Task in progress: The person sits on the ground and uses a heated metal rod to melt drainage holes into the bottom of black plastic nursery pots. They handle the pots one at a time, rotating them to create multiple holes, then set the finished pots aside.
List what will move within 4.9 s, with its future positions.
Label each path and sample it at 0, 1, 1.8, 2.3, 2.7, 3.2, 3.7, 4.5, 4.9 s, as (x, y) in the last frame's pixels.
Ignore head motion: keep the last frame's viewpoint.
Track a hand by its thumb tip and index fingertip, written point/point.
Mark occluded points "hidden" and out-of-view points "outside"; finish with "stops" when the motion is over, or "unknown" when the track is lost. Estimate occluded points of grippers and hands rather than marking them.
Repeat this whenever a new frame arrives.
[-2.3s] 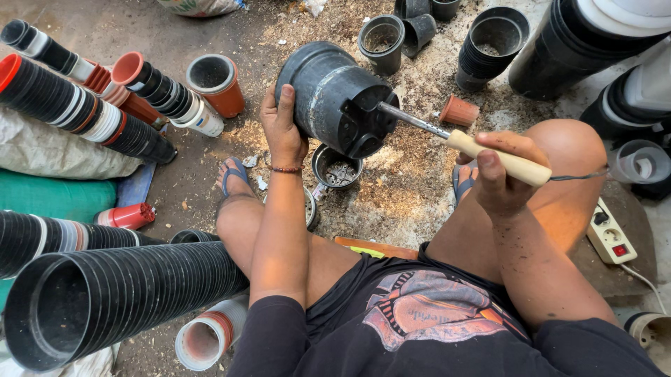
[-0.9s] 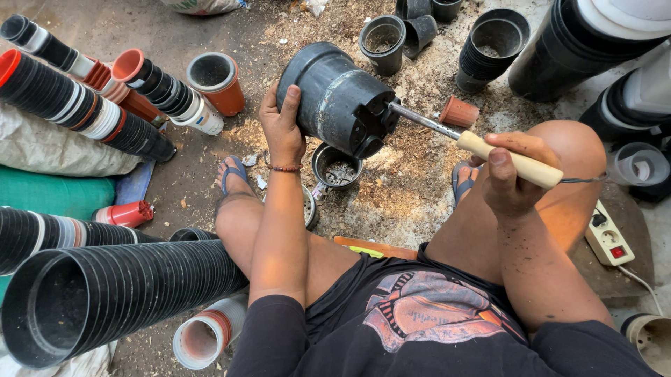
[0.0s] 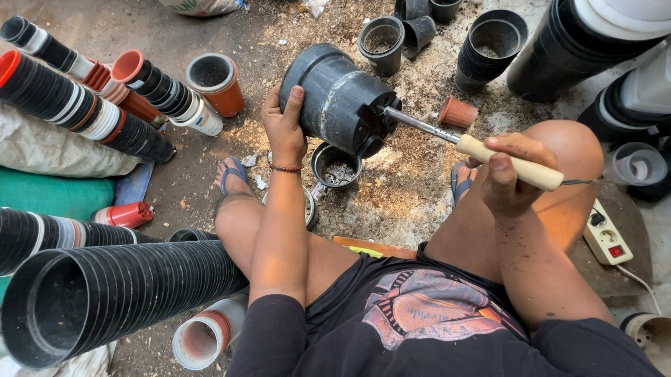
soldering iron with wooden handle: (471, 147) (465, 145) (471, 148) (454, 151) (458, 154) (463, 160) (449, 162) (455, 165) (443, 168)
right hand: (500, 155)/(496, 144) (488, 153)/(484, 140) (504, 158)/(499, 144) (484, 165)/(478, 150) (486, 163)/(481, 149) (494, 167)/(489, 153) (474, 168)/(468, 156) (483, 172)/(477, 158) (466, 176)/(461, 165)

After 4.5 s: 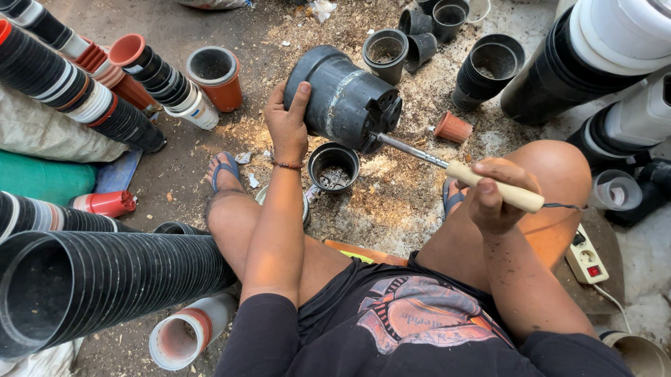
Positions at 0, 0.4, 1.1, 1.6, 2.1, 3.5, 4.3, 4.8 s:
soldering iron with wooden handle: (458, 172) (447, 173) (449, 172) (445, 177) (450, 175) (458, 178) (449, 177) (451, 175)
left hand: (305, 85)/(304, 78) (305, 85)/(304, 79) (307, 88)/(304, 81) (304, 87)/(304, 80) (298, 88)/(302, 82) stops
right hand: (486, 180)/(480, 166) (469, 183)/(465, 172) (468, 179)/(466, 169) (464, 188)/(464, 177) (468, 181)/(465, 172) (482, 184)/(479, 176) (468, 184)/(466, 177) (468, 180)/(467, 173)

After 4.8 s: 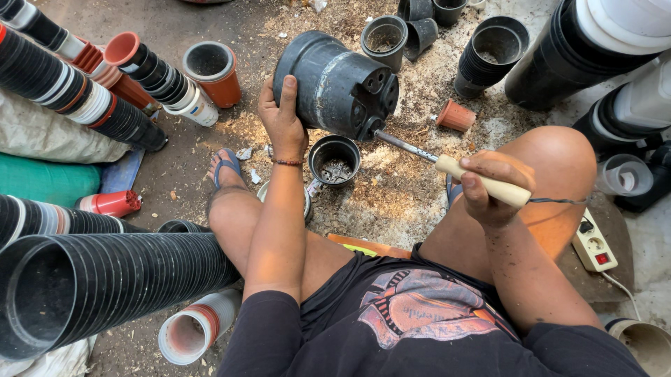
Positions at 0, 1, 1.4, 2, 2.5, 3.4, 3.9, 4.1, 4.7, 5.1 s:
black plastic nursery pot: (335, 86) (323, 80) (326, 81) (328, 83) (327, 82) (329, 84) (331, 88) stops
soldering iron with wooden handle: (451, 165) (462, 159) (456, 161) (451, 161) (452, 162) (463, 160) (459, 160) (457, 161) (476, 160) (467, 162)
left hand: (288, 80)/(292, 77) (269, 81)/(276, 73) (271, 80)/(278, 76) (275, 82)/(281, 74) (273, 82)/(280, 75) (274, 82)/(283, 73) (277, 82)/(286, 74) (275, 83)/(285, 73) (275, 83)/(285, 75) (279, 83)/(289, 78)
right hand: (468, 171)/(467, 163) (488, 171)/(485, 159) (477, 167)/(477, 159) (472, 170)/(470, 160) (472, 166)/(469, 158) (487, 168)/(484, 159) (478, 167)/(476, 159) (477, 167)/(476, 159) (505, 169)/(506, 160) (490, 171)/(486, 163)

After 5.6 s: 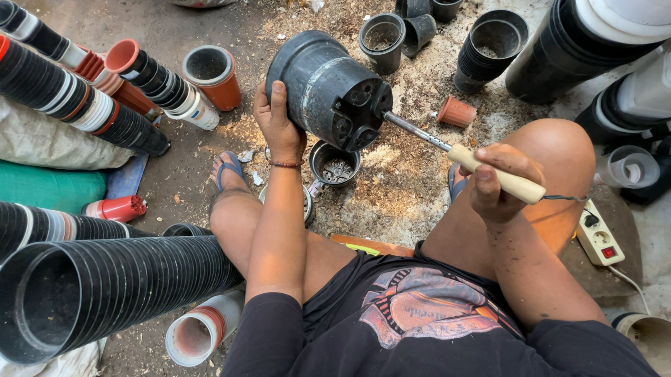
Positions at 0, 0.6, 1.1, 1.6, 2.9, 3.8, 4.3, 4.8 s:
black plastic nursery pot: (329, 89) (331, 89) (328, 92) (331, 94) (334, 87) (316, 94) (323, 89) (313, 88)
soldering iron with wooden handle: (463, 156) (463, 154) (472, 152) (466, 155) (611, 122) (545, 227) (536, 230) (536, 230)
left hand: (275, 86)/(282, 81) (278, 86)/(283, 81) (275, 88)/(281, 83) (280, 87)/(285, 86) (293, 80)/(294, 77) (274, 95)/(295, 83) (294, 90)/(308, 80) (284, 93)/(288, 85)
right hand: (486, 165)/(482, 155) (483, 156)/(481, 149) (497, 159)/(497, 151) (489, 163)/(486, 154) (653, 142)/(645, 132) (569, 233)/(550, 232) (557, 236)/(527, 240) (590, 132)/(572, 135)

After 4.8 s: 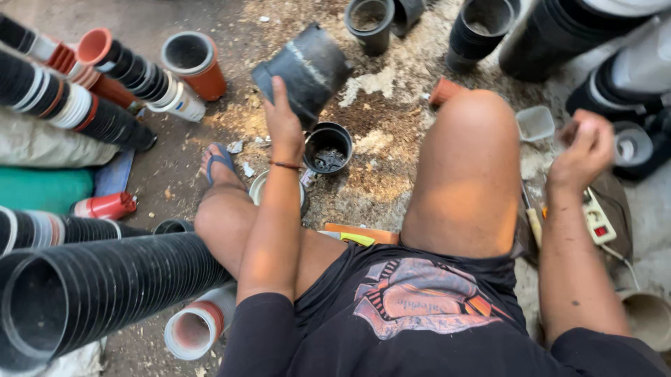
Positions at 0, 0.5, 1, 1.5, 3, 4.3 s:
black plastic nursery pot: (304, 75) (300, 90) (292, 63) (313, 51) (301, 59) (311, 83)
left hand: (273, 82)/(277, 72) (272, 89)/(284, 88) (308, 87)/(307, 89) (333, 104)/(333, 90) (317, 93)/(313, 101) (307, 93)/(308, 90)
right hand: (592, 114)/(574, 118) (332, 56)/(338, 36) (327, 56)/(314, 46) (324, 68)/(327, 25) (366, 29)/(352, 10) (352, 51)/(347, 48)

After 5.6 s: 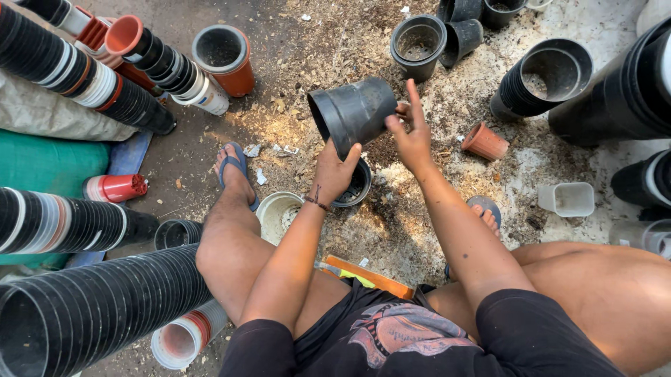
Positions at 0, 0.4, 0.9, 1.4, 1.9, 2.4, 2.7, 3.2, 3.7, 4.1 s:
black plastic nursery pot: (352, 114) (347, 120) (348, 125) (347, 123) (347, 118) (338, 115) (342, 125) (337, 125) (288, 114) (269, 140)
left hand: (359, 145)/(352, 137) (350, 139)/(347, 131) (351, 139)/(347, 133) (347, 138)/(347, 130) (344, 133)/(345, 128) (344, 133)/(344, 130) (342, 136)/(346, 135) (342, 137)/(341, 135) (280, 124)/(282, 120) (247, 133)/(254, 130)
right hand: (391, 114)/(414, 79) (359, 146)/(354, 125) (396, 117)/(414, 89) (371, 130)/(368, 107) (363, 144)/(358, 120) (379, 120)/(372, 97) (377, 119)/(368, 100) (372, 121)/(366, 106) (388, 147)/(370, 176) (320, 240)/(316, 248)

